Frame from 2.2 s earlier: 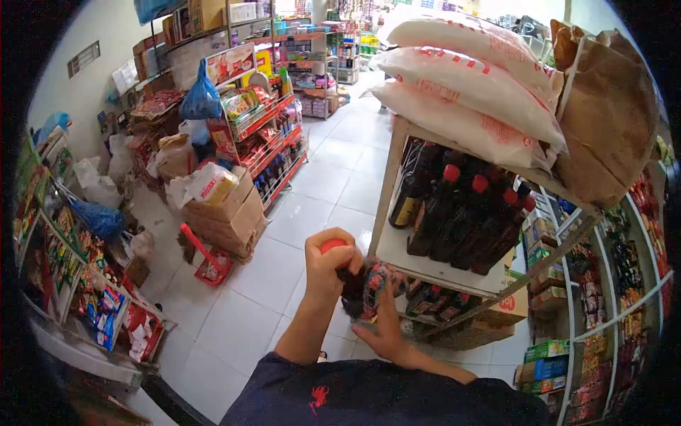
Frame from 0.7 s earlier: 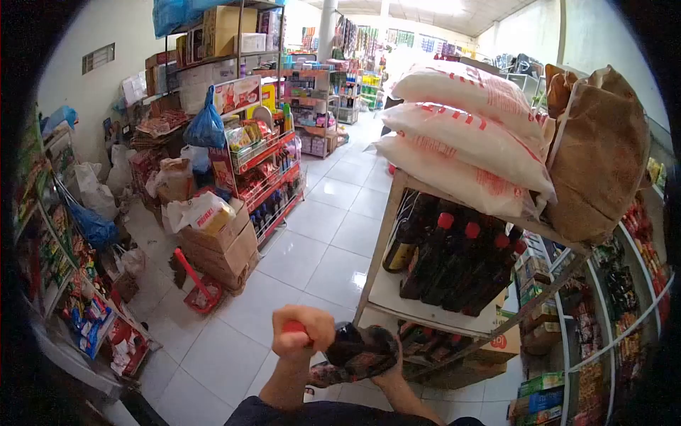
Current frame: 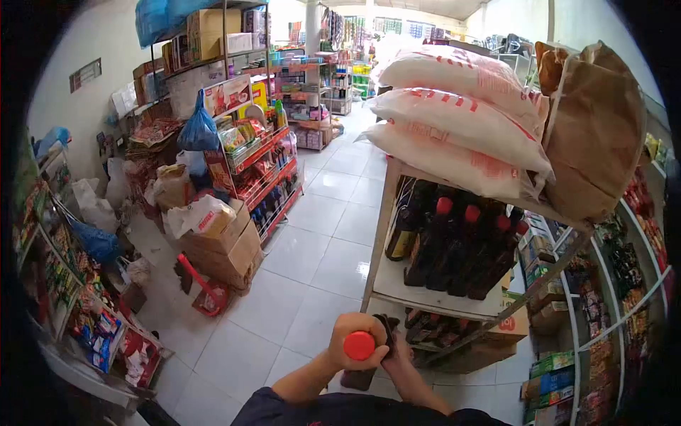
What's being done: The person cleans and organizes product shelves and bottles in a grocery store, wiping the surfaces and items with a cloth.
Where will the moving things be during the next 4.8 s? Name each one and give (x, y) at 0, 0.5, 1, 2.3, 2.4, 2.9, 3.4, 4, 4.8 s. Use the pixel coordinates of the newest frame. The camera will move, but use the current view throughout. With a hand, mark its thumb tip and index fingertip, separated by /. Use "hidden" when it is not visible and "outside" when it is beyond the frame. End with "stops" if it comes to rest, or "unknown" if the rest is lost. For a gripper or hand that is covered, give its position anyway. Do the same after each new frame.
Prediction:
dark sauce bottle with red cap: (368, 339) (365, 319) (374, 321) (365, 301) (358, 298) (369, 312) (357, 325) (352, 317) (346, 301)
grey and red patterned cloth: (367, 367) (379, 329) hidden (380, 328) (374, 329) (353, 335) (333, 340) (366, 319) (357, 322)
left hand: (387, 352)/(379, 347) (377, 314)/(371, 312) (400, 325)/(388, 319) (385, 295)/(373, 288) (380, 291)/(368, 287) (386, 320)/(378, 310) (354, 303)/(360, 300) (369, 294)/(363, 293) (357, 251)/(348, 264)
right hand: (391, 324)/(377, 321) (376, 328)/(382, 309) (363, 346)/(384, 299) (341, 340)/(371, 297) (344, 345)/(380, 306) (381, 346)/(356, 305) (349, 330)/(324, 322) (349, 335)/(344, 298) (370, 333)/(376, 330)

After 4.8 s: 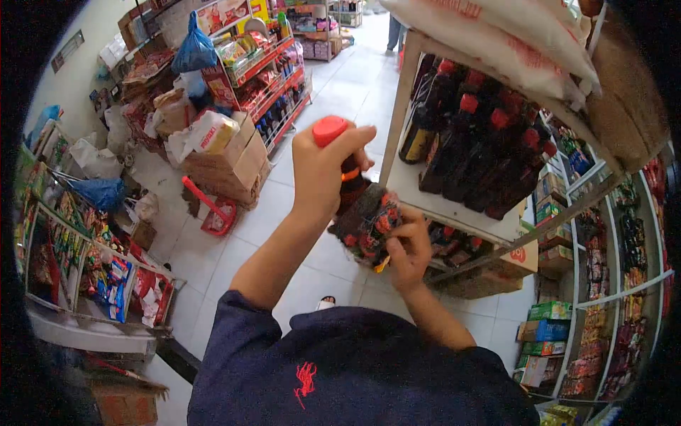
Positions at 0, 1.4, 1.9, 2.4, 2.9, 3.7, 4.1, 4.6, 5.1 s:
dark sauce bottle with red cap: (353, 192) (386, 221) (392, 193) (418, 173) (417, 164) (427, 171) (422, 169) (425, 164) (422, 153)
grey and red patterned cloth: (367, 224) (416, 258) (422, 295) (435, 292) (451, 300) (456, 302) (454, 298) (446, 290) (442, 286)
left hand: (368, 127)/(358, 144) (395, 196)/(383, 190) (417, 194)/(405, 185) (448, 163)/(440, 161) (442, 159)/(438, 150) (449, 175)/(445, 164) (444, 172)/(440, 161) (450, 171)/(448, 159) (455, 129)/(443, 127)
right hand: (382, 238)/(389, 235) (404, 265)/(433, 229) (446, 282)/(440, 280) (463, 277)/(456, 273) (470, 295)/(468, 289) (469, 298)/(472, 290) (465, 297)/(471, 286) (466, 278)/(460, 274) (459, 271)/(451, 268)

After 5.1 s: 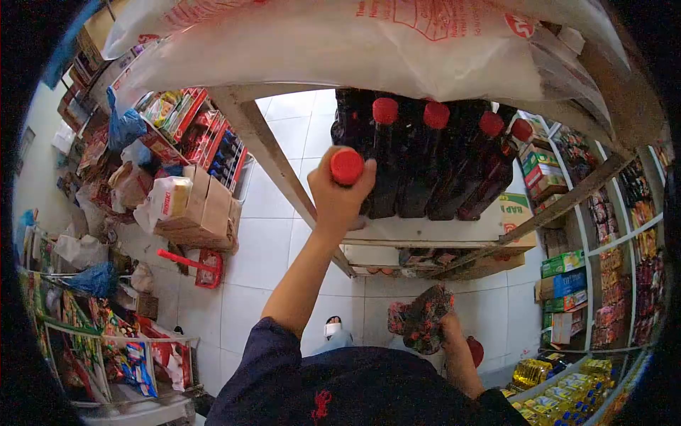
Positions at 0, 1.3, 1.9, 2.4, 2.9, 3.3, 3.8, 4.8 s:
dark sauce bottle with red cap: (349, 192) (346, 175) stops
dark sauce bottle with red cap: (383, 165) (383, 165) (383, 165) (383, 165) (387, 170) (388, 169) (392, 180) (395, 221)
grey and red patterned cloth: (421, 318) (413, 301) (339, 305) (278, 324) (296, 315) (302, 318) stops
left hand: (372, 161)/(355, 163) (369, 255)/(352, 213) (343, 310)/(338, 295) (270, 330)/(271, 314) (293, 324)/(291, 305) (300, 324)/(298, 305) (298, 327)/(295, 308) (297, 326)/(284, 305)
right hand: (436, 300)/(429, 295) (422, 305)/(423, 289) (421, 213)/(421, 184) (382, 97)/(394, 69) (381, 126)/(386, 105) (383, 127)/(385, 105) (384, 142)/(387, 121) (377, 217)/(391, 215)

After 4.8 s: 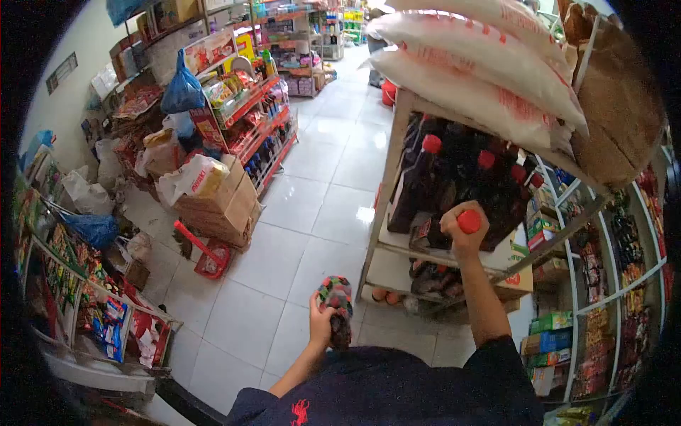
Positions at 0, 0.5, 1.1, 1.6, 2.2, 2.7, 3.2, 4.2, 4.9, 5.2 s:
dark sauce bottle with red cap: (442, 230) (431, 278) (428, 289) (424, 293) (422, 299) (417, 320) (421, 307) (440, 294) (453, 298) (452, 310)
grey and red patterned cloth: (336, 306) (393, 284) (413, 275) (391, 280) (407, 281) (387, 288) (366, 285) (411, 285) (425, 275) (439, 282)
left hand: (334, 309)/(323, 291) (391, 292)/(389, 270) (411, 284)/(403, 264) (402, 290)/(406, 274) (404, 285)/(409, 270) (381, 266)/(398, 267) (382, 289)/(392, 277) (426, 291)/(431, 272) (449, 303)/(450, 271) (437, 302)/(435, 272)
right hand: (446, 212)/(455, 212) (449, 263)/(456, 260) (420, 292)/(433, 286) (414, 294)/(434, 290) (404, 313)/(424, 303) (413, 360)/(435, 346) (499, 313)/(488, 294) (452, 288)/(458, 288) (459, 300)/(471, 296) (458, 315)/(472, 312)

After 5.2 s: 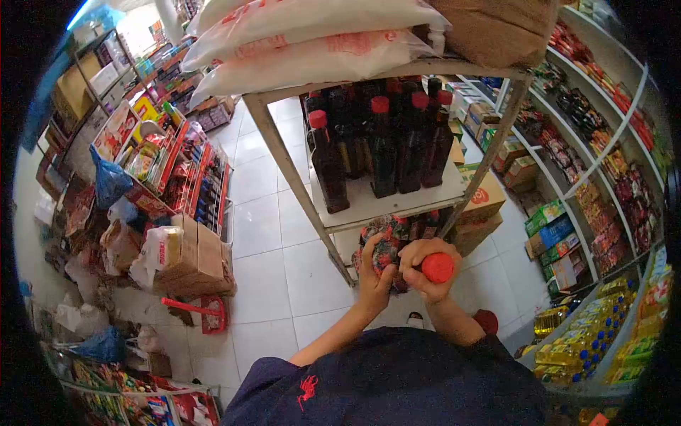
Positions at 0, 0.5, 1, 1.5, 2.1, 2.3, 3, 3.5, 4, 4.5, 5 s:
dark sauce bottle with red cap: (411, 262) (412, 282) (414, 255) (491, 254) (477, 248) (466, 256) (414, 261) (416, 264) (405, 243) (369, 194) (355, 187)
grey and red patterned cloth: (383, 243) (365, 265) (347, 256) (471, 223) (427, 238) (405, 248) (356, 266) (382, 234) (331, 284) (323, 316) (352, 271)
left hand: (391, 262)/(375, 234) (351, 247)/(365, 236) (335, 247)/(345, 237) (484, 241)/(477, 220) (423, 229)/(428, 227) (409, 238)/(417, 232) (343, 246)/(363, 245) (431, 251)/(422, 231) (336, 269)/(330, 267) (327, 308)/(311, 288) (360, 263)/(341, 238)
right hand: (402, 271)/(417, 262) (432, 328)/(444, 306) (485, 218)/(480, 220) (495, 231)/(502, 229) (484, 269)/(495, 257) (483, 296)/(490, 283) (453, 236)/(457, 225) (387, 273)/(383, 242) (403, 226)/(411, 214) (360, 155)/(370, 151) (345, 164)/(349, 154)

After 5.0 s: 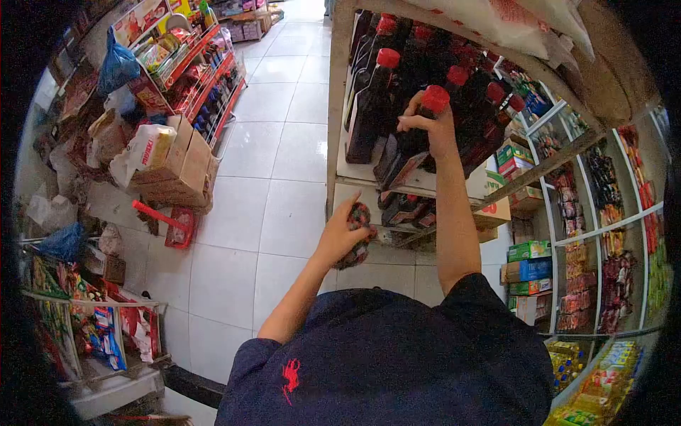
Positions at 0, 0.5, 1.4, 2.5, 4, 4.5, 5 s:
dark sauce bottle with red cap: (404, 147) (398, 142) (399, 134) (402, 123) stops
grey and red patterned cloth: (355, 234) (382, 197) (388, 202) (397, 204) (387, 191) (383, 188) (377, 189)
left hand: (367, 229)/(355, 193) (389, 201)/(366, 163) (397, 192)/(365, 160) (406, 194)/(378, 161) (392, 170)/(357, 137) (386, 170)/(351, 138) (387, 175)/(353, 142)
right hand: (403, 118)/(412, 110) (409, 124)/(406, 110) (415, 70)/(409, 80) (432, 50)/(418, 63) (379, 65)/(382, 45) (378, 67)/(384, 45) (384, 75)/(385, 50)

